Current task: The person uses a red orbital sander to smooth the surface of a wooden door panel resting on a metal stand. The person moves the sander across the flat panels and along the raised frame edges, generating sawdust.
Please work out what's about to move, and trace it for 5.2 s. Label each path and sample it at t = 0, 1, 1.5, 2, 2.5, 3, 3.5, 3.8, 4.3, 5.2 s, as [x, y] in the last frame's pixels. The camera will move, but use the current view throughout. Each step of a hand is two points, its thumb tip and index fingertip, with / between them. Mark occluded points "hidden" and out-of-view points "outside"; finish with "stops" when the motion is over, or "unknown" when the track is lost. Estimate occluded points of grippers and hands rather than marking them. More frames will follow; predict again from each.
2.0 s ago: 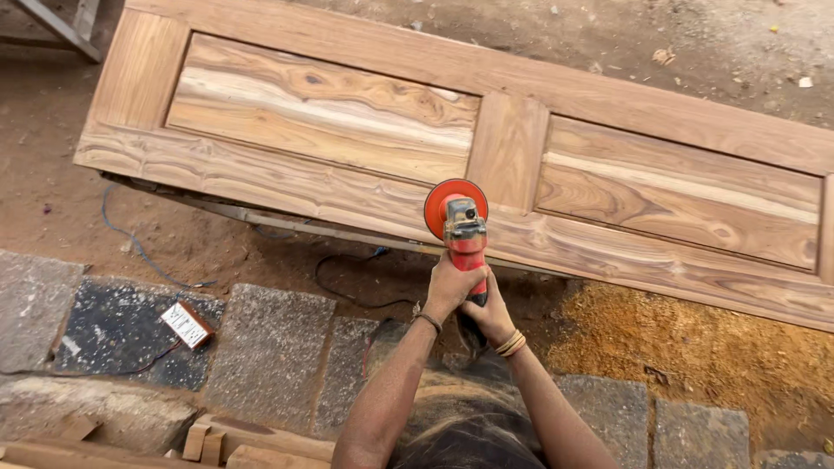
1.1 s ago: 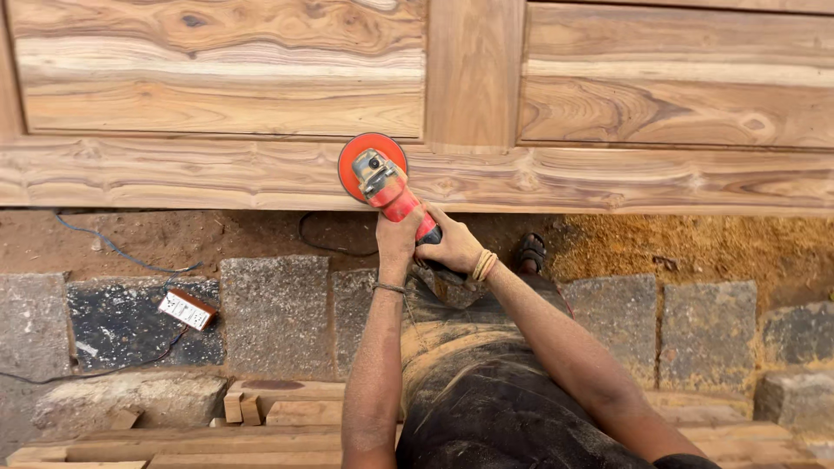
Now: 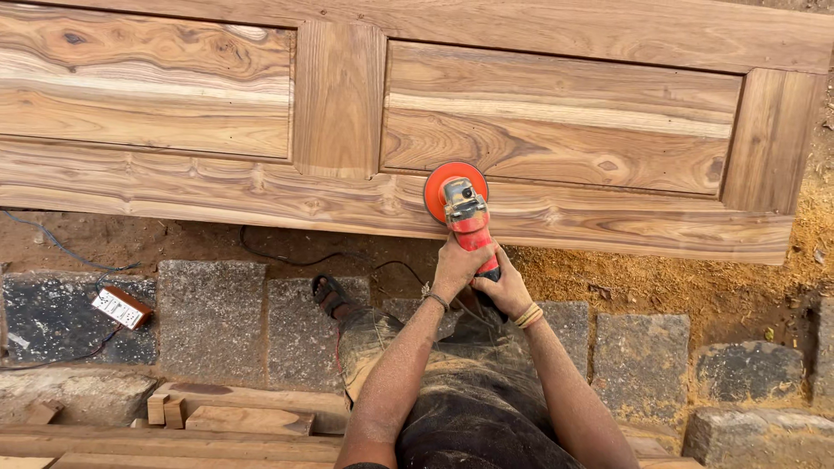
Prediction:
red sander with orange disc: [468, 219] [649, 260] [606, 252] [442, 210] [279, 209] [360, 232] [454, 236] [514, 248] [630, 269] [433, 242]
left hand: [493, 245]/[467, 230] [665, 301]/[630, 284] [619, 292]/[590, 273] [460, 245]/[433, 232] [309, 223]/[304, 216] [385, 254]/[370, 239] [479, 270]/[456, 252] [539, 284]/[509, 264] [650, 315]/[623, 294] [450, 281]/[425, 258]
right hand: [473, 282]/[488, 242] [628, 317]/[639, 296] [587, 310]/[597, 285] [438, 273]/[448, 244] [303, 266]/[314, 220] [369, 292]/[388, 245] [457, 303]/[477, 258] [513, 317]/[529, 278] [611, 333]/[622, 307] [427, 306]/[440, 276]

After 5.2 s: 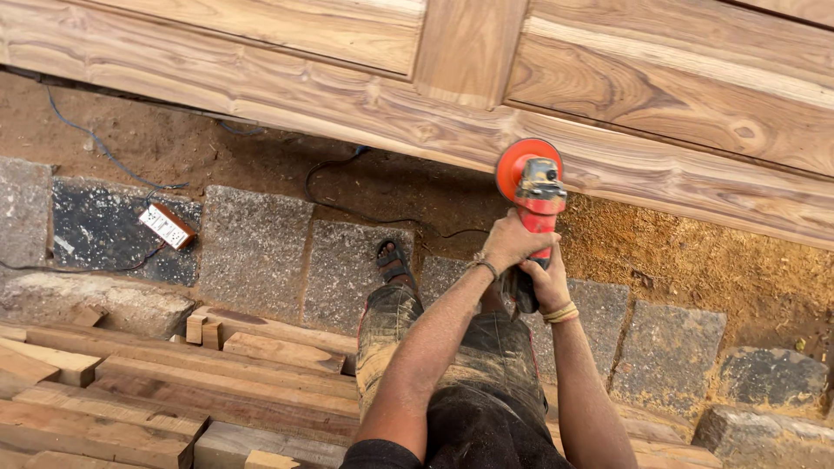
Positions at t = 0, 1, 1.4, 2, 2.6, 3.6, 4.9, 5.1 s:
red sander with orange disc: [538, 199] [525, 195] [442, 169] [495, 186] [541, 192] [728, 256] [463, 198] [411, 198]
left hand: [556, 239]/[521, 216] [550, 232]/[518, 211] [469, 198]/[445, 183] [524, 215]/[495, 201] [564, 227]/[537, 212] [743, 299]/[707, 279] [486, 237]/[462, 217] [436, 236]/[410, 216]
right hand: [524, 263]/[537, 235] [521, 264]/[533, 229] [457, 236]/[470, 196] [502, 253]/[516, 212] [541, 259]/[562, 222] [698, 309]/[704, 293] [460, 267]/[472, 240] [439, 280]/[450, 224]

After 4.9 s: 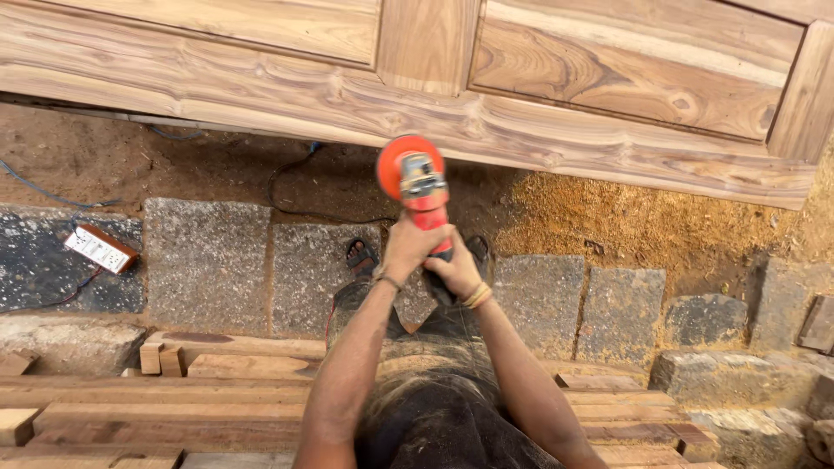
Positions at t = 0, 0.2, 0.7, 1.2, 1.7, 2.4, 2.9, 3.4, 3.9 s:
red sander with orange disc: [422, 193] [369, 198] [356, 146] [510, 110] [577, 83] [468, 106] [448, 96] [522, 107] [584, 118]
left hand: [448, 229]/[424, 212] [397, 233]/[371, 216] [402, 192]/[360, 158] [554, 154]/[512, 126] [616, 124]/[566, 104] [502, 132]/[469, 120] [484, 117]/[462, 115] [560, 132]/[529, 126] [620, 144]/[577, 135]
right hand: [426, 262]/[437, 233] [404, 277]/[411, 220] outside [549, 217]/[533, 150] [569, 183]/[579, 134] [490, 183]/[496, 130] [483, 169]/[486, 113] [542, 180]/[551, 129] [597, 188]/[606, 143]

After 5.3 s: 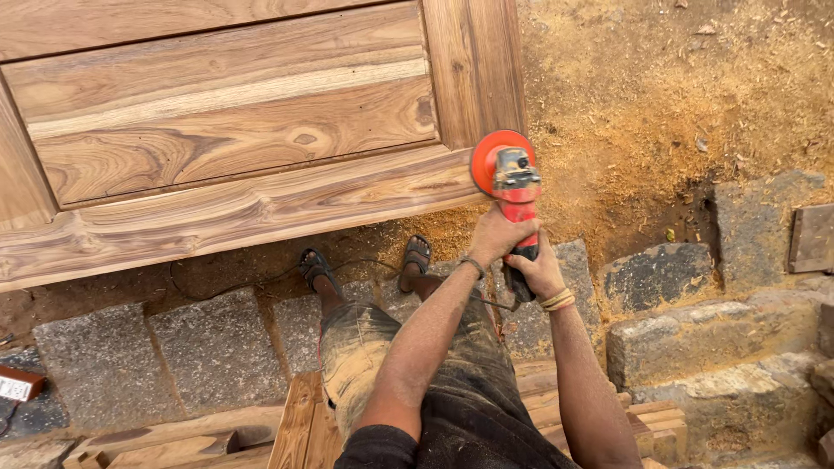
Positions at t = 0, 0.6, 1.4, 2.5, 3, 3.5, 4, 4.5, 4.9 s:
red sander with orange disc: [516, 186] [402, 208] [461, 192] [508, 200] [511, 191] [418, 189] [259, 227] [386, 216] [445, 212]
left hand: [539, 223]/[511, 208] [431, 238]/[418, 231] [492, 219]/[469, 207] [540, 233]/[513, 220] [539, 224]/[504, 211] [449, 219]/[420, 210] [302, 240]/[292, 233] [424, 236]/[406, 229] [482, 234]/[460, 228]
right hand: [507, 257]/[521, 232] [419, 277]/[430, 240] [477, 269]/[493, 222] [513, 269]/[527, 232] [511, 261]/[522, 234] [435, 260]/[441, 225] [301, 284]/[302, 233] [416, 281]/[423, 231] [469, 278]/[476, 229]

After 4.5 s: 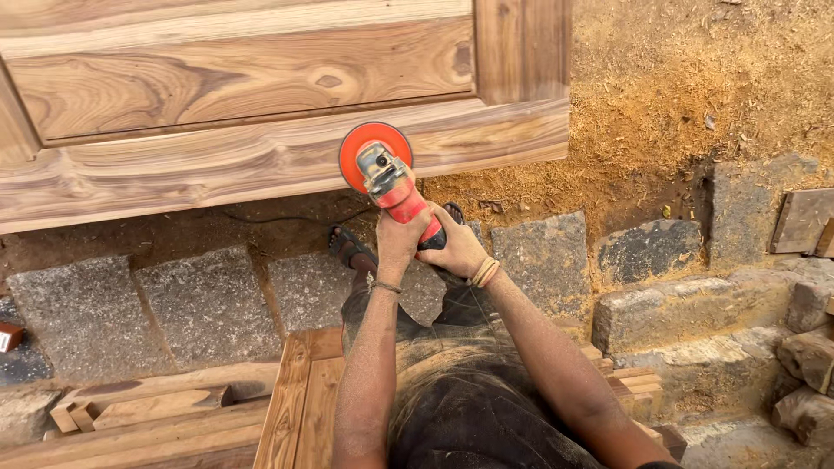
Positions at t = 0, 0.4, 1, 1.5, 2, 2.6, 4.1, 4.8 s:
red sander with orange disc: [390, 184] [451, 183] [528, 178] [598, 196] [519, 187] [473, 171] [511, 173] [554, 173]
left hand: [429, 207]/[409, 199] [488, 208]/[465, 200] [562, 213]/[526, 197] [626, 234]/[594, 213] [549, 224]/[516, 206] [503, 205]/[472, 189] [542, 212]/[510, 192] [578, 209]/[543, 191]
right hand: [418, 253]/[427, 202] [472, 253]/[481, 203] [536, 252]/[551, 206] [587, 265]/[599, 241] [519, 260]/[538, 223] [474, 246]/[487, 212] [515, 249]/[531, 213] [545, 245]/[562, 213]

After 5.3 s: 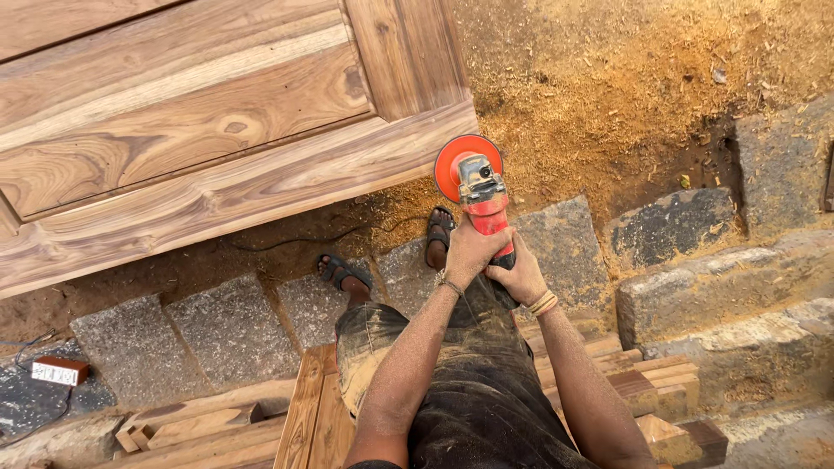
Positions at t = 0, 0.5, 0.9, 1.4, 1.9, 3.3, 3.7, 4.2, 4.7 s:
red sander with orange disc: [482, 194] [431, 181] [450, 182] [456, 188] [465, 177] [210, 238] [363, 197] [510, 180] [263, 200]
left hand: [509, 231]/[480, 213] [457, 215]/[430, 200] [476, 220]/[457, 204] [480, 225]/[456, 210] [485, 222]/[459, 201] [247, 248]/[242, 239] [394, 228]/[385, 214] [529, 222]/[502, 207] [289, 236]/[281, 221]
right hand: [484, 269]/[501, 233] [437, 255]/[453, 218] [455, 257]/[469, 225] [454, 259]/[471, 229] [459, 252]/[473, 224] [254, 293]/[256, 243] [391, 267]/[404, 221] [495, 252]/[508, 226] [292, 270]/[303, 231]

